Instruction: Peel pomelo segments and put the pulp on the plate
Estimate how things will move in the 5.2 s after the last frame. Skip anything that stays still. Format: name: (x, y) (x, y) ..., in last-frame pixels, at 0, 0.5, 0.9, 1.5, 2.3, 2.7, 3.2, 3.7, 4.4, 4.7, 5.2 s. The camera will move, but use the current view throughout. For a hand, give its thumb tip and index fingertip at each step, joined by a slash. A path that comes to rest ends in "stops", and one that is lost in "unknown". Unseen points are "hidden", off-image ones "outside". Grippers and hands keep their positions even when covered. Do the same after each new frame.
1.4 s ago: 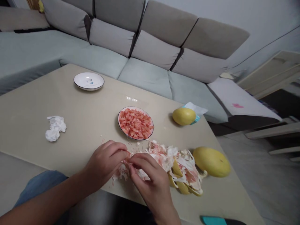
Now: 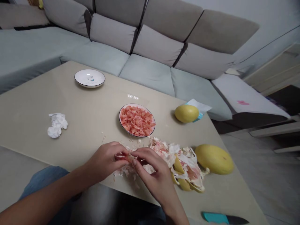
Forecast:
pink pomelo segment: (125, 157) (126, 164) (126, 166) (125, 167) (123, 154) (124, 154) (123, 154) (121, 144) (122, 148) (123, 149) (124, 151)
left hand: (126, 160)/(128, 158) (129, 169)/(129, 161) (129, 172)/(128, 158) (127, 173)/(128, 161) (129, 161)/(128, 154) (130, 160)/(128, 156) (130, 160)/(128, 157) (128, 147)/(126, 146) (131, 154)/(129, 151) (131, 155)/(129, 151) (131, 157)/(129, 154)
right hand: (136, 159)/(131, 155) (137, 166)/(131, 168) (137, 162)/(136, 167) (137, 169)/(132, 173) (137, 161)/(134, 159) (133, 160)/(132, 152) (132, 157)/(131, 158) (150, 136)/(148, 135) (132, 153)/(131, 148) (131, 155)/(130, 152) (130, 160)/(132, 156)

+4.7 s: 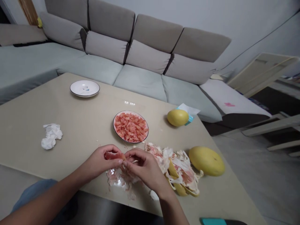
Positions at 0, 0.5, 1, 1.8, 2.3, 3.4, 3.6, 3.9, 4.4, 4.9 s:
pink pomelo segment: (116, 156) (116, 158) (114, 158) (113, 148) (114, 152) (122, 159) (122, 158) (122, 159) (121, 160) (122, 163)
left hand: (124, 161)/(122, 158) (123, 164)/(121, 160) (124, 165)/(122, 162) (122, 150)/(120, 149) (123, 156)/(121, 152) (129, 165)/(126, 162) (128, 162)/(123, 160) (128, 166)/(123, 159) (127, 167)/(123, 163) (127, 172)/(124, 167)
right hand: (123, 161)/(123, 158) (122, 166)/(124, 162) (131, 156)/(129, 160) (147, 140)/(145, 139) (134, 164)/(133, 166) (130, 163)/(128, 164) (129, 165)/(127, 161) (126, 167)/(127, 164) (125, 170)/(126, 167) (125, 174)/(125, 170)

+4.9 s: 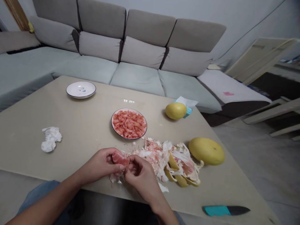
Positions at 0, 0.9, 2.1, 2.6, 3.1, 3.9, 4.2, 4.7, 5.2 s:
pink pomelo segment: (120, 159) (120, 158) (117, 155) (113, 151) (115, 155) (118, 157) (118, 156) (117, 155) (117, 153)
left hand: (126, 168)/(123, 163) (124, 167)/(121, 163) (123, 160)/(120, 155) (119, 150)/(118, 146) (121, 152)/(122, 153) (124, 155)/(122, 155) (122, 153)/(121, 154) (122, 155)/(122, 156) (118, 151)/(118, 152)
right hand: (124, 170)/(124, 166) (121, 172)/(125, 166) (129, 156)/(128, 157) (134, 134)/(133, 130) (121, 159)/(123, 151) (124, 157)/(124, 158) (123, 156)/(124, 156) (124, 155)/(124, 156) (126, 150)/(125, 149)

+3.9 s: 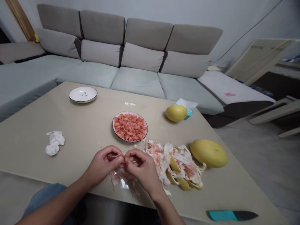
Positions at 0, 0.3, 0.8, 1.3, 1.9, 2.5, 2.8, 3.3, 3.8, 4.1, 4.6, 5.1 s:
pink pomelo segment: (119, 159) (119, 158) (118, 157) (118, 155) (118, 155) (114, 152) (114, 149) (114, 151) (115, 151) (116, 154) (120, 159) (121, 164)
left hand: (124, 157)/(122, 157) (123, 156)/(122, 156) (123, 157)/(122, 159) (118, 153)/(119, 155) (119, 154)/(120, 156) (114, 146)/(115, 150) (116, 147)/(115, 145) (119, 152)/(119, 148) (119, 152)/(119, 148) (121, 155)/(119, 150) (124, 164)/(123, 155) (124, 171)/(127, 157)
right hand: (124, 159)/(125, 160) (124, 158)/(125, 159) (125, 157)/(124, 159) (126, 153)/(125, 152) (124, 155)/(123, 154) (127, 153)/(123, 152) (137, 134)/(136, 126) (126, 154)/(121, 153) (138, 135)/(131, 132) (136, 136)/(132, 134) (128, 162)/(124, 163) (129, 169)/(124, 170)

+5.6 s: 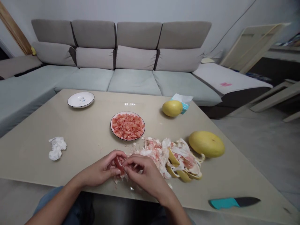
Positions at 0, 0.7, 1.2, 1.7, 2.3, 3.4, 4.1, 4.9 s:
pink pomelo segment: (120, 164) (119, 165) (117, 161) (117, 159) (116, 158) (113, 155) (117, 153) (118, 155)
left hand: (123, 171)/(127, 158) (122, 167)/(119, 171) (121, 163)/(118, 160) (120, 162)/(120, 155) (124, 162)/(122, 154) (119, 157)/(113, 154) (117, 150)/(117, 147) (121, 159)/(121, 153)
right hand: (125, 168)/(121, 169) (123, 168)/(123, 170) (124, 163)/(126, 165) (131, 155)/(133, 158) (125, 157)/(123, 160) (141, 148)/(139, 151) (133, 157)/(128, 150) (124, 158)/(121, 156)

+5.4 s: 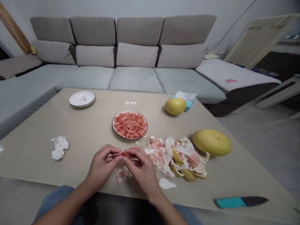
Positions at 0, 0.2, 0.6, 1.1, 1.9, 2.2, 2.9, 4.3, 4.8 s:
pink pomelo segment: (119, 155) (120, 156) (122, 156) (123, 157) (123, 159) (123, 159) (126, 159) (123, 159) (125, 161)
left hand: (122, 156)/(122, 155) (124, 158)/(122, 156) (123, 157)/(121, 155) (123, 158)/(120, 158) (122, 160)/(120, 160) (121, 161)/(118, 161) (122, 165)/(118, 164) (126, 161)/(124, 158) (126, 162)/(125, 161)
right hand: (124, 157)/(123, 153) (125, 158)/(124, 157) (131, 152)/(128, 150) (130, 154)/(127, 151) (130, 155)/(125, 153) (128, 159)/(124, 155) (133, 153)/(129, 150) (125, 161)/(124, 158) (125, 164)/(126, 161)

